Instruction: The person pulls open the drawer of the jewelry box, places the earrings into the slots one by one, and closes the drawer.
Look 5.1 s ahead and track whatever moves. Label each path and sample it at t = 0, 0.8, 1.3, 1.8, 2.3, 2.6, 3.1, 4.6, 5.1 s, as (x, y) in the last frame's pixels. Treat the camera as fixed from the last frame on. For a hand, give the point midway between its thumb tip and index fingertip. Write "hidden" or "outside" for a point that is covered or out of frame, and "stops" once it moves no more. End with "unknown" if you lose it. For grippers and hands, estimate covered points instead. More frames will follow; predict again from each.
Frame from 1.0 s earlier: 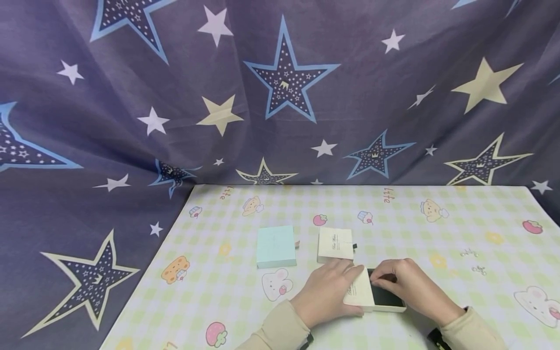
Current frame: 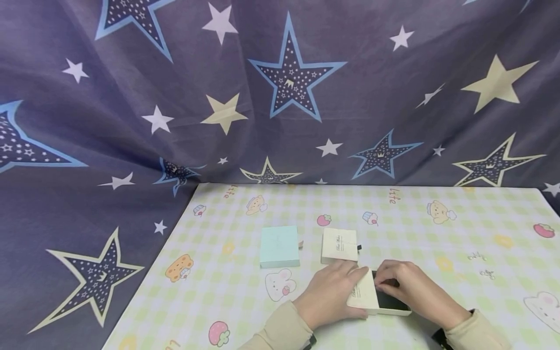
left hand: (360, 289) (359, 289) (360, 289) (359, 289) (359, 289) (360, 289) (361, 290) (349, 291) (348, 289)
right hand: (364, 286) (390, 277) (399, 287) (398, 289) (390, 290) (385, 289) (368, 289) (355, 287) (356, 288)

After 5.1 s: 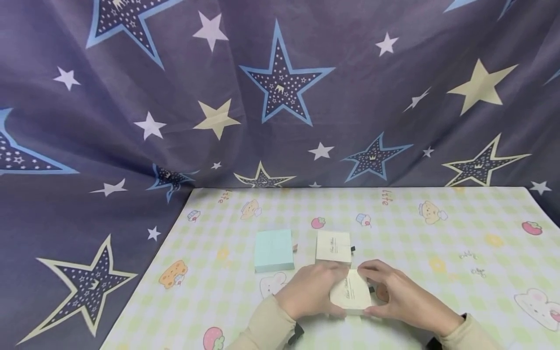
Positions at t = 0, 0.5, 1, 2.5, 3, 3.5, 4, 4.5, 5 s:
cream drawer jewelry box: (352, 292) (377, 287) (400, 262) (398, 248) stops
cream drawer jewelry box: (333, 248) (333, 248) (333, 248) (333, 248) (333, 248) (337, 248) (336, 249) (337, 255) (344, 275)
left hand: (342, 291) (357, 283) (380, 258) (381, 250) (348, 243) (328, 246) (327, 247) (327, 253) (334, 272)
right hand: (349, 289) (369, 284) (395, 261) (388, 249) (362, 241) (339, 244) (333, 250) (336, 253) (343, 272)

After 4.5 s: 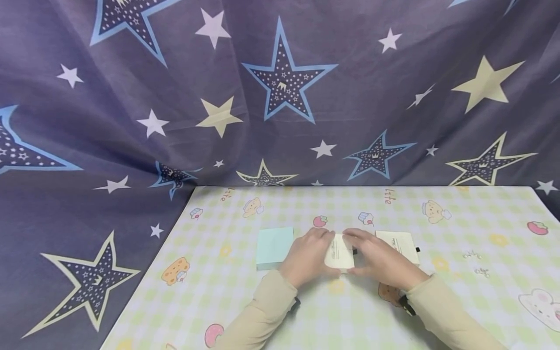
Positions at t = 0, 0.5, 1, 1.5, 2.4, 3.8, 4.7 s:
cream drawer jewelry box: (339, 253) (347, 273) (355, 302) stops
left hand: (329, 252) (336, 270) (342, 299) stops
right hand: (338, 252) (345, 270) (349, 303) (349, 302) (362, 297) (369, 301) (388, 301)

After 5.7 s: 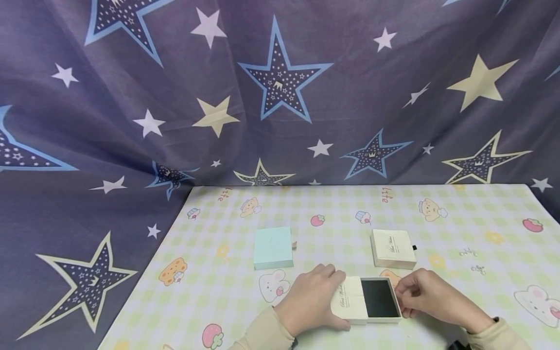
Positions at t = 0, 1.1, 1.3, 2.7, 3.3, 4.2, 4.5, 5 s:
right hand: (391, 300) (403, 283) (414, 278) (467, 244) (468, 250) (464, 249) stops

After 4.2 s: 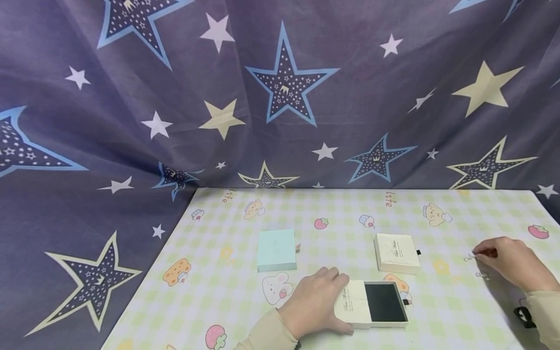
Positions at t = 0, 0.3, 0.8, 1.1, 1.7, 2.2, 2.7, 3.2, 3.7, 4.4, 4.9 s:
silver loop earring: (473, 255) (472, 254) (474, 253) (474, 253) (472, 251) (472, 254) (460, 253) (434, 262) (417, 268) (387, 283) (379, 292)
right hand: (468, 254) (468, 255) (469, 252) (469, 249) (466, 245) (465, 249) (452, 250) (427, 261) (410, 269) (382, 281) (371, 292)

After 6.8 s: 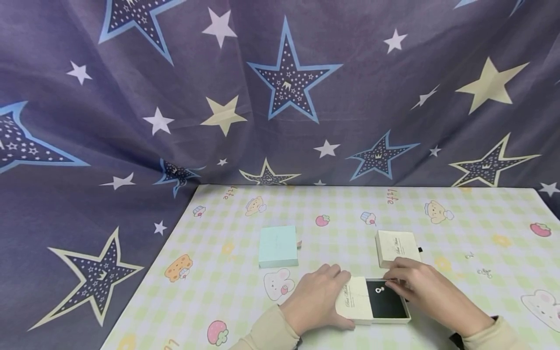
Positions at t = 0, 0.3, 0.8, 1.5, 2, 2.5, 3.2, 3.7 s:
right hand: (377, 283) (386, 274) (410, 263) (441, 250) (458, 251) (457, 251) (455, 251) (455, 243)

